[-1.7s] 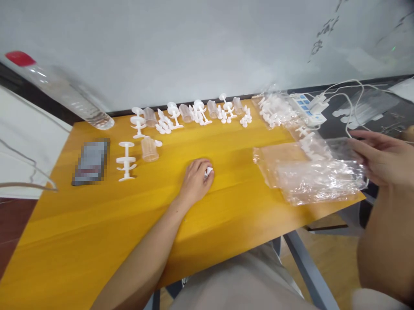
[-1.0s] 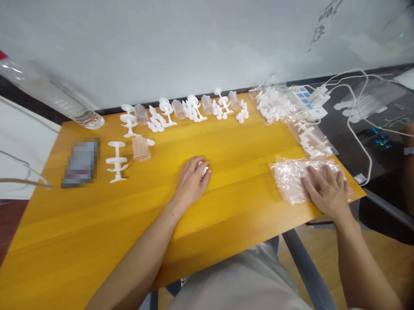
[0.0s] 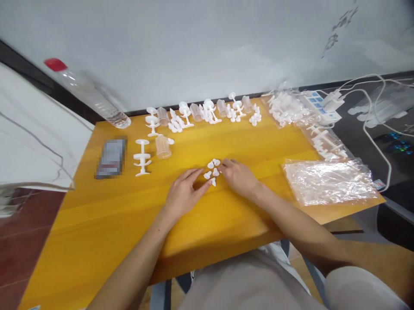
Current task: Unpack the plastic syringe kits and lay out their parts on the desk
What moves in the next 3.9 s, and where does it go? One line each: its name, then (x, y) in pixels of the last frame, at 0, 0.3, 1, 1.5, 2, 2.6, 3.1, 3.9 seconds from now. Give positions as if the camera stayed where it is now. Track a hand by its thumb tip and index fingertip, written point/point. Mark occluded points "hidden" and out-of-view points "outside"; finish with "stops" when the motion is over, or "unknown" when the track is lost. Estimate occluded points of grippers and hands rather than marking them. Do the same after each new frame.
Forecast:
white nozzle tip: (217, 162) (215, 151) (176, 144) (169, 147) (169, 147) (169, 147) (169, 147) hidden
white nozzle tip: (208, 175) (203, 173) (171, 150) (169, 152) (167, 154) (167, 154) (167, 154) hidden
white nozzle tip: hidden (215, 162) (215, 162) (215, 162) (217, 162) (212, 154) (208, 141) (173, 147)
white nozzle tip: (213, 182) (213, 182) (213, 182) (213, 182) (201, 171) (187, 156) (200, 145) (167, 154)
left hand: (209, 180)/(208, 171) (202, 176)/(205, 169) (170, 153)/(165, 146) (182, 165)/(179, 159) (198, 176)/(201, 176) (185, 167)/(186, 158) (202, 148)/(201, 140) (172, 153)/(168, 147)
right hand: (226, 171)/(220, 171) (215, 152)/(213, 151) (176, 150)/(172, 139) (188, 151)/(182, 143) (219, 162)/(216, 166) (214, 155)/(213, 155) (208, 145)/(205, 143) (184, 148)/(179, 146)

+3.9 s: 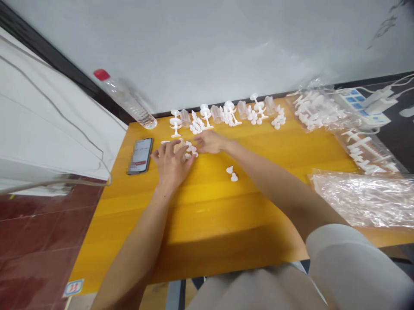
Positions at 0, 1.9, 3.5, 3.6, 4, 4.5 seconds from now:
clear plastic kit bag: (367, 152) hidden (244, 180) (245, 179) (265, 152) (332, 151)
white syringe plunger with cap: (358, 141) hidden (250, 174) (249, 173) (234, 165) (218, 179)
clear syringe barrel: hidden hidden hidden hidden (258, 157) (239, 171)
white nozzle tip: hidden hidden hidden hidden (278, 149) (262, 165)
left hand: (193, 155)/(189, 149) (232, 173)/(232, 173) (248, 191)/(245, 182) unknown

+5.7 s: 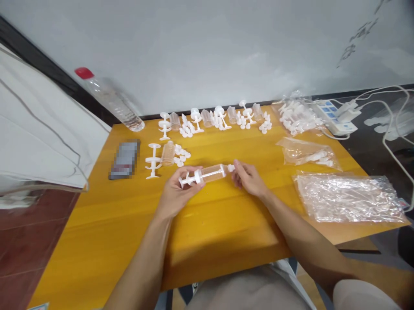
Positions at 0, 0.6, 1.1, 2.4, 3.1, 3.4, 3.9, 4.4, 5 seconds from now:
clear plastic kit bag: (309, 153) (309, 153) (309, 153) (309, 153) (309, 153) (309, 153) (309, 153) (305, 153) (255, 157)
white syringe plunger with cap: (194, 178) (193, 181) (159, 167) (178, 142) (191, 152) stops
clear syringe barrel: (213, 173) (213, 175) (173, 152) (195, 146) (203, 144) (203, 144) (209, 145) (218, 146) (218, 146)
white nozzle tip: (231, 168) (231, 171) (205, 141) hidden hidden hidden hidden hidden hidden
left hand: (205, 182)/(197, 173) (202, 180)/(194, 173) (160, 166)/(154, 162) (186, 146)/(179, 152) (195, 149)/(191, 150) (194, 150)/(191, 148) (221, 147)/(219, 146) (290, 151)/(287, 155) (237, 167)/(236, 164)
right hand: (231, 164)/(233, 176) (231, 161)/(237, 178) (207, 145)/(207, 141) (191, 146)/(202, 153) (200, 138)/(206, 144) (204, 135)/(208, 145) (235, 120)/(241, 127) (324, 156)/(330, 157) (282, 146)/(283, 135)

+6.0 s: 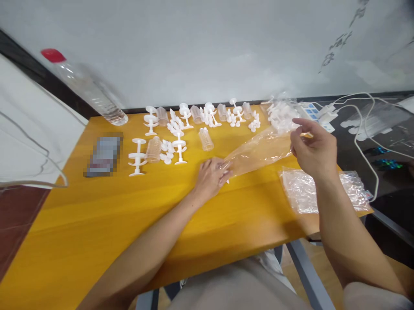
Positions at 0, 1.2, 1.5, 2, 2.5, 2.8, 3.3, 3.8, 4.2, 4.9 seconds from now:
clear plastic kit bag: (259, 151) (304, 178) (316, 178) stops
clear syringe barrel: (206, 139) (206, 139) (206, 135) (188, 136) (184, 140) (190, 140) stops
white nozzle tip: hidden hidden hidden hidden hidden (209, 173) (202, 143) (199, 143) stops
long white nozzle tip: hidden hidden (227, 181) (227, 181) (227, 181) (227, 181) (227, 181) (229, 186) (205, 140) (201, 141)
left hand: (230, 172)/(232, 164) (230, 172)/(230, 162) (212, 151)/(216, 142) (196, 151)/(200, 146) (195, 153)/(197, 144) (208, 178)/(213, 169) (199, 145)/(201, 142) (199, 142)/(198, 141) (191, 134)/(196, 133) (209, 174)/(212, 165)
right hand: (293, 133)/(292, 122) (308, 172)/(318, 163) (254, 136)/(252, 131) (199, 126)/(199, 137) (194, 119)/(193, 133) (222, 176)/(224, 169) (233, 159)/(232, 160) (238, 182)/(234, 187) (207, 143)/(205, 141) (217, 154)/(212, 142)

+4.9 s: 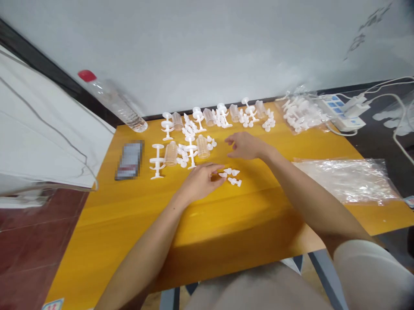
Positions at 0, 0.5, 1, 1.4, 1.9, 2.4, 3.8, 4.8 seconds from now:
white nozzle tip: (223, 175) (217, 164) hidden hidden hidden hidden hidden hidden
long white nozzle tip: (239, 183) (239, 183) (238, 181) (236, 150) (229, 149) (217, 164) hidden hidden
white nozzle tip: (228, 171) (228, 171) (228, 171) (228, 171) (232, 160) hidden hidden hidden
white nozzle tip: (235, 172) (235, 172) (235, 172) (235, 172) (235, 172) (235, 172) (229, 160) (222, 157)
white nozzle tip: (232, 181) (232, 181) (232, 181) (232, 181) (232, 181) (232, 181) (216, 158) (215, 157)
left hand: (224, 177)/(226, 168) (217, 166)/(218, 165) (221, 157)/(223, 152) (222, 162)/(227, 157) (229, 162)/(229, 160) (221, 167)/(218, 165) (215, 160)/(215, 157) (216, 170)/(220, 163)
right hand: (231, 157)/(226, 145) (245, 185)/(243, 187) (244, 186)/(243, 187) (238, 156)/(237, 153) (231, 152)/(231, 156) (221, 165)/(217, 167) (229, 162)/(228, 164) (225, 159)/(223, 158)

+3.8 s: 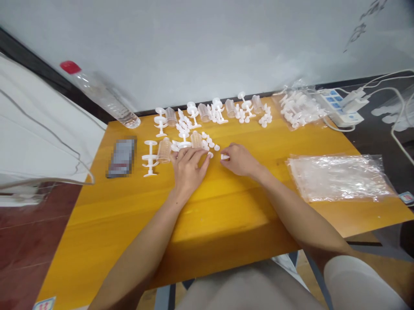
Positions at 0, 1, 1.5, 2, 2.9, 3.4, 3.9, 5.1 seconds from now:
clear plastic kit bag: (299, 108) (299, 108) (299, 108) (298, 108) (231, 195) (222, 199) (235, 204) (235, 191)
clear syringe with white plunger: hidden hidden hidden hidden (239, 194) (242, 200) (246, 204) (164, 200)
left hand: (209, 156)/(209, 154) (211, 167)/(215, 160) (223, 180)/(226, 175) (229, 183)/(233, 178) (210, 186)/(211, 186) (193, 203)/(184, 201) unknown
right hand: (224, 159)/(223, 161) (220, 156)/(218, 154) (238, 131)/(244, 118) (301, 103)/(307, 105) (248, 211)/(247, 202) (245, 205)/(241, 183) (246, 208)/(244, 181) (247, 204)/(246, 177)

